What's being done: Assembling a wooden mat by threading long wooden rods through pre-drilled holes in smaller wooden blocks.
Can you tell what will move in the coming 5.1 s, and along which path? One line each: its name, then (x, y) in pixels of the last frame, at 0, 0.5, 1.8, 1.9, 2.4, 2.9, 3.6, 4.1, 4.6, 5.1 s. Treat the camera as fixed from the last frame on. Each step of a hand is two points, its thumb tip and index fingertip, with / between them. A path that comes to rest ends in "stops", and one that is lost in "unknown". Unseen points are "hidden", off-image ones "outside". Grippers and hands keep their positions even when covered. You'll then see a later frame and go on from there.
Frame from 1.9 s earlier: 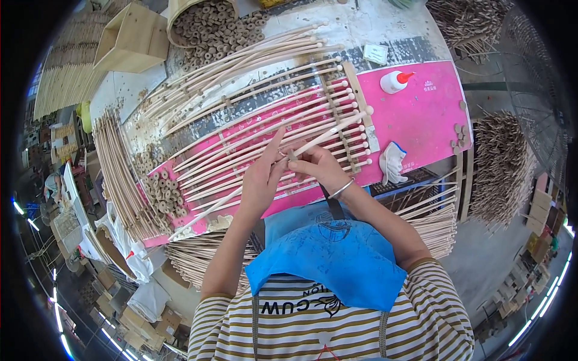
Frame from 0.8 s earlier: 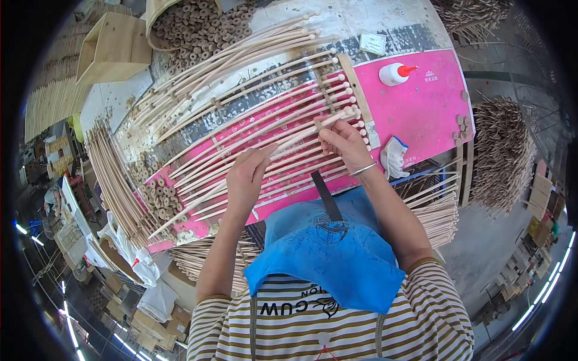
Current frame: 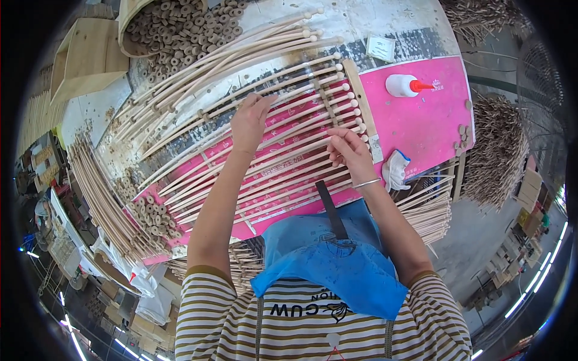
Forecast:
ball-tipped wooden rod with rings: (235, 102) (235, 102) (236, 105) (236, 105) (250, 142) (246, 181) (255, 198) (254, 201) (251, 195) (245, 186)
left hand: (270, 106)/(276, 99) (273, 105)/(280, 96) (256, 97)/(263, 84) (255, 100)/(263, 87) (235, 151)/(232, 126) (245, 185)/(242, 175) (259, 200)/(258, 189) (257, 204)/(257, 190) (257, 198)/(258, 187) (250, 188)/(251, 176)
right hand: (334, 137)/(328, 132) (335, 98)/(333, 90) (325, 86)/(322, 80) (322, 88)/(320, 81) (319, 101)/(303, 110) (313, 127)/(298, 138) (314, 158)/(304, 150) (330, 157)/(319, 141) (331, 154)/(322, 142) (327, 143)/(319, 136)

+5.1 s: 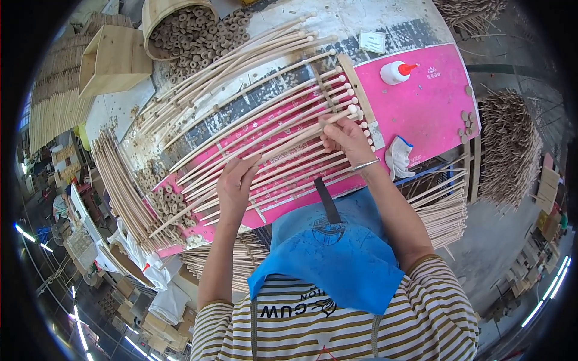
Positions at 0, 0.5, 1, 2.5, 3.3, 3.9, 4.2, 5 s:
ball-tipped wooden rod with rings: (251, 165) (247, 141) (246, 104) stops
ball-tipped wooden rod with rings: (239, 95) (239, 95) (239, 95) (258, 134) (277, 166) (266, 169) (264, 167) (253, 138)
left hand: (256, 168)/(257, 157) (252, 145)/(253, 135) (258, 103)/(259, 98) (246, 142)/(247, 123) (285, 168)/(283, 161) (277, 173)/(276, 165) (274, 168)/(274, 161) (265, 131)/(267, 125)
right hand: (325, 126)/(320, 122) (320, 105)/(318, 109) (333, 98)/(329, 96) (325, 93)/(314, 98) (299, 148)/(289, 147) (323, 138)/(318, 132) (320, 133)/(316, 131) (316, 101)/(316, 108)

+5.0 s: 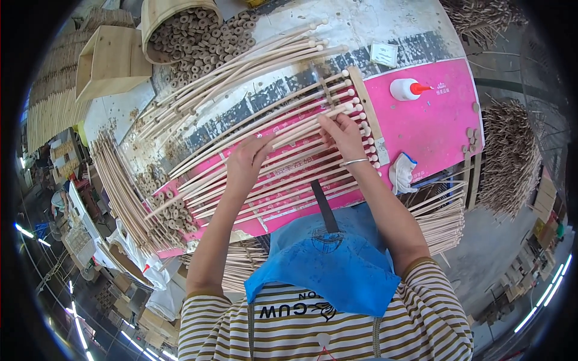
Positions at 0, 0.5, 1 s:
ball-tipped wooden rod with rings: (256, 150) (251, 104) (257, 106)
left hand: (269, 146)/(271, 139) (271, 94)/(274, 89) (279, 94)/(281, 88)
right hand: (322, 116)/(322, 123) (332, 124)/(329, 121) (337, 129)/(332, 126)

